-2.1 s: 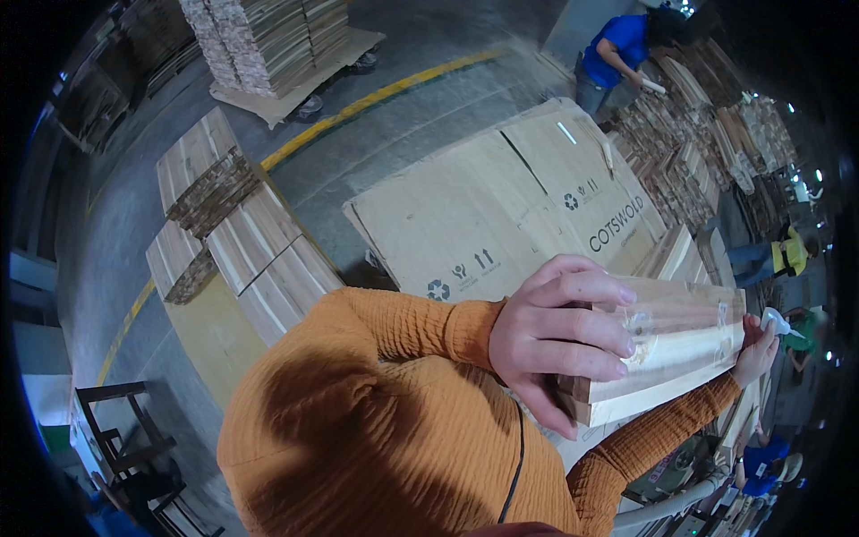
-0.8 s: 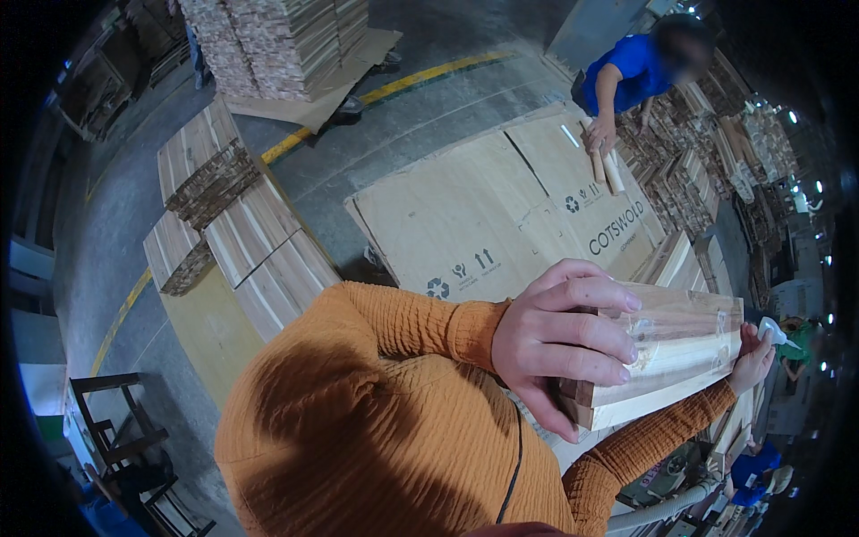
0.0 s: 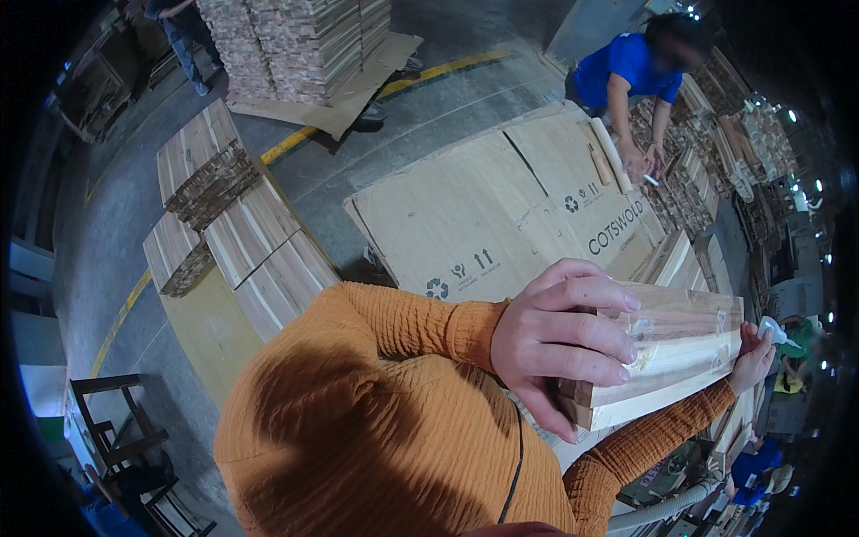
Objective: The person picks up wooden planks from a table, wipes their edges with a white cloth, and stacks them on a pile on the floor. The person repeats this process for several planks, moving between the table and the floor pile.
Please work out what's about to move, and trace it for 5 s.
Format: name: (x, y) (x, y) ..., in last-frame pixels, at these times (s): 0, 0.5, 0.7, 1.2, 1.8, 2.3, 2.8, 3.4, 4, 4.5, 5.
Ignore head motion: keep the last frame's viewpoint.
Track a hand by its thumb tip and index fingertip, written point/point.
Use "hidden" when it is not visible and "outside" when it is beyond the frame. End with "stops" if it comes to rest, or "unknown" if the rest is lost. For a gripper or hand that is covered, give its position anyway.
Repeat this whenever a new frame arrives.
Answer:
stack of striped wooden panels: (651, 352) (652, 351) (652, 354) (647, 351) (645, 351) (646, 348) (643, 355) (636, 355) (640, 348) (641, 350) (593, 347)
left hand: (570, 439)/(618, 372) (570, 438)/(618, 371) (567, 439)/(617, 371) (568, 434)/(615, 368) (565, 437)/(613, 370) (568, 434)/(613, 368) (563, 434)/(611, 371) (564, 433)/(612, 371) (564, 432)/(614, 371) (545, 426)/(602, 365) (414, 164)/(390, 166)

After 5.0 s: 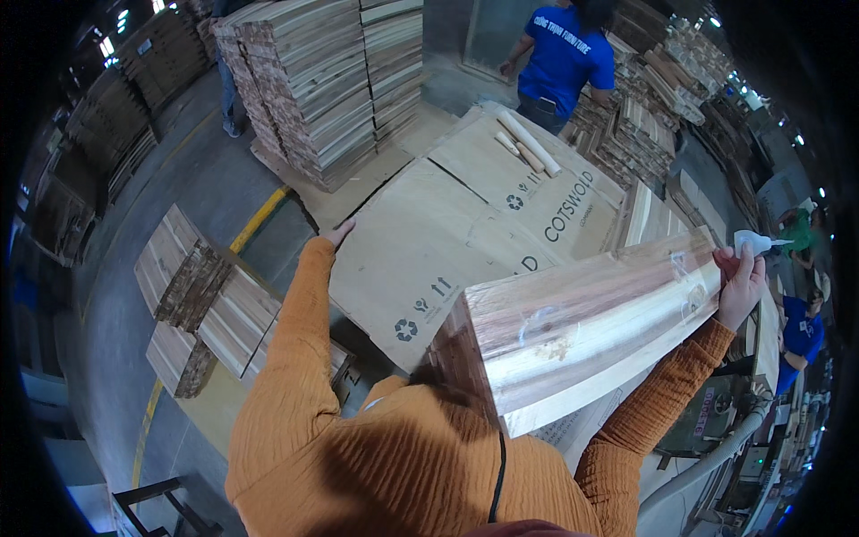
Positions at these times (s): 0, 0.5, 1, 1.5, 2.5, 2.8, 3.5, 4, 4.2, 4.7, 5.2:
stack of striped wooden panels: (570, 336) (567, 339) (579, 324) (555, 305) (593, 305) (596, 300) (571, 315) (547, 281) (537, 269) (541, 305) (391, 371)
small white glue bottle: (752, 243) (749, 243) (751, 239) (742, 218) (636, 425) (632, 427) (659, 453) hidden hidden hidden hidden
left hand: (356, 219)/(339, 227) (360, 227)/(338, 240) (358, 226)/(339, 242) (348, 211)/(342, 205) (461, 377)/(438, 306) (467, 362)/(439, 288) (444, 383)/(401, 300) (408, 346)/(400, 315) (407, 356)/(396, 336) (390, 345)/(397, 333) (307, 405)/(318, 394)
right hand: (748, 245)/(741, 245) (747, 248)/(740, 248) (748, 239)/(744, 243) (735, 226)/(729, 222) (625, 422)/(628, 425) (622, 426)/(628, 427) (704, 322)/(697, 294) (662, 270)/(654, 244) (676, 268)/(661, 241) (696, 324)/(676, 289) (538, 374)/(521, 338)

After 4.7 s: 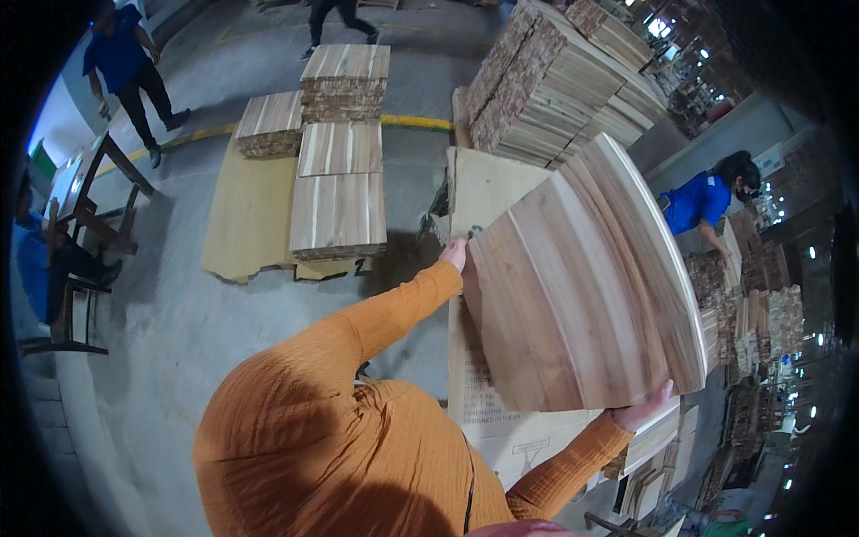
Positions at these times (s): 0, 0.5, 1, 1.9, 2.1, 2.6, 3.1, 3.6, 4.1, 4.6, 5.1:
stack of striped wooden panels: (584, 289) (462, 233) (327, 190) (356, 184) (351, 182) (353, 191) (346, 151) (344, 141) (343, 142) (352, 142) (343, 144)
left hand: (462, 235)/(466, 240) (356, 214)/(367, 220) (251, 173)/(258, 180) (308, 148)/(304, 156) (318, 151)/(315, 156) (296, 216)/(295, 237) (302, 180)/(298, 180) (298, 173)/(289, 173) (304, 125)/(302, 130) (309, 113)/(314, 116) (311, 135)/(305, 143)
right hand: (669, 388)/(666, 365) (570, 292)/(569, 276) (387, 207)/(401, 212) (395, 196)/(393, 210) (394, 192)/(393, 209) (387, 208)/(388, 222) (373, 171)/(374, 183) (360, 158)/(361, 163) (341, 146)/(347, 135) stops

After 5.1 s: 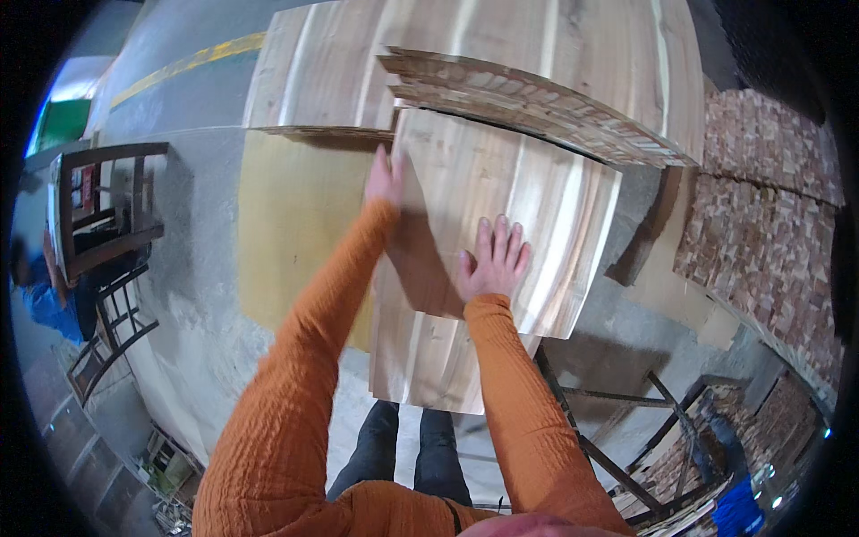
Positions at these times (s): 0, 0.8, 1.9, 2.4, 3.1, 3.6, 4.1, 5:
stack of striped wooden panels: (499, 222) (464, 205) (494, 223) (494, 230) (496, 253) (505, 245) (501, 235) (509, 226)
left hand: (424, 155)/(412, 156) (422, 237)/(402, 237) (414, 232)/(389, 230) (417, 232)/(394, 237) (411, 260)/(386, 237) (405, 258)/(391, 243) (484, 222)/(466, 188) (498, 243)/(482, 209)
right hand: (486, 252)/(508, 223) (488, 251)/(508, 222) (475, 245)/(495, 215) (478, 245)/(497, 215) (584, 283)/(598, 287) (569, 300)/(585, 304) (563, 304)/(577, 307) (658, 132)/(643, 129)

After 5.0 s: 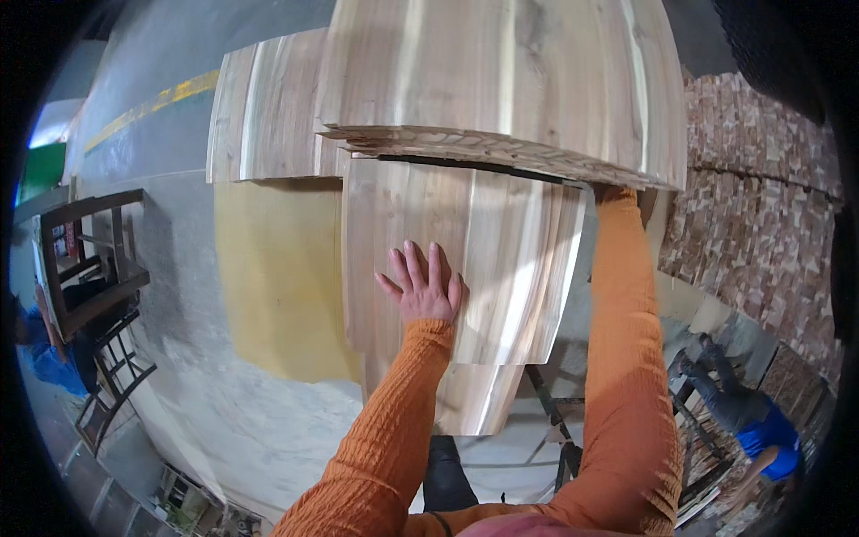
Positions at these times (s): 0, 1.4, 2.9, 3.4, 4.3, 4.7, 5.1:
stack of striped wooden panels: (463, 258) (480, 254) stops
left hand: (455, 275)/(433, 243) (441, 238)/(416, 203) outside outside outside outside outside
right hand: (619, 126)/(601, 124) (472, 455)/(469, 457) outside outside outside outside outside

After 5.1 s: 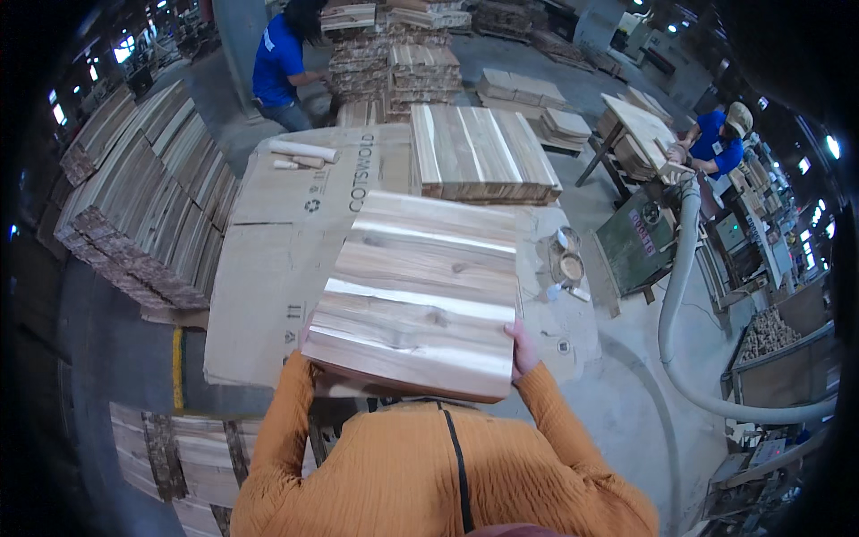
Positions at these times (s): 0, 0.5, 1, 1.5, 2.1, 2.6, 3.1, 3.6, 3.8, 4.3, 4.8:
stack of striped wooden panels: (419, 293) (442, 374) (434, 284) (442, 280) (451, 211) (443, 225) (442, 221) (441, 239) (442, 241) (455, 244) (460, 247)
left hand: (306, 290)/(334, 285) (296, 425)/(309, 395) (284, 352)/(259, 286) (292, 321)/(288, 264) (299, 247)/(304, 196) (310, 270)/(303, 226) (324, 275)/(327, 234) (338, 266)/(326, 232) (353, 282)/(337, 244) (363, 295)/(344, 253) (369, 306)/(347, 261)
right hand: (505, 325)/(495, 306) (559, 324)/(530, 326) (563, 291)/(540, 289) (562, 305)/(540, 295) (584, 275)/(584, 273) (569, 269)/(567, 267) (574, 241)/(574, 240) (536, 190)/(533, 184) (532, 201)/(529, 197) (565, 218)/(539, 209) (569, 229)/(546, 215)

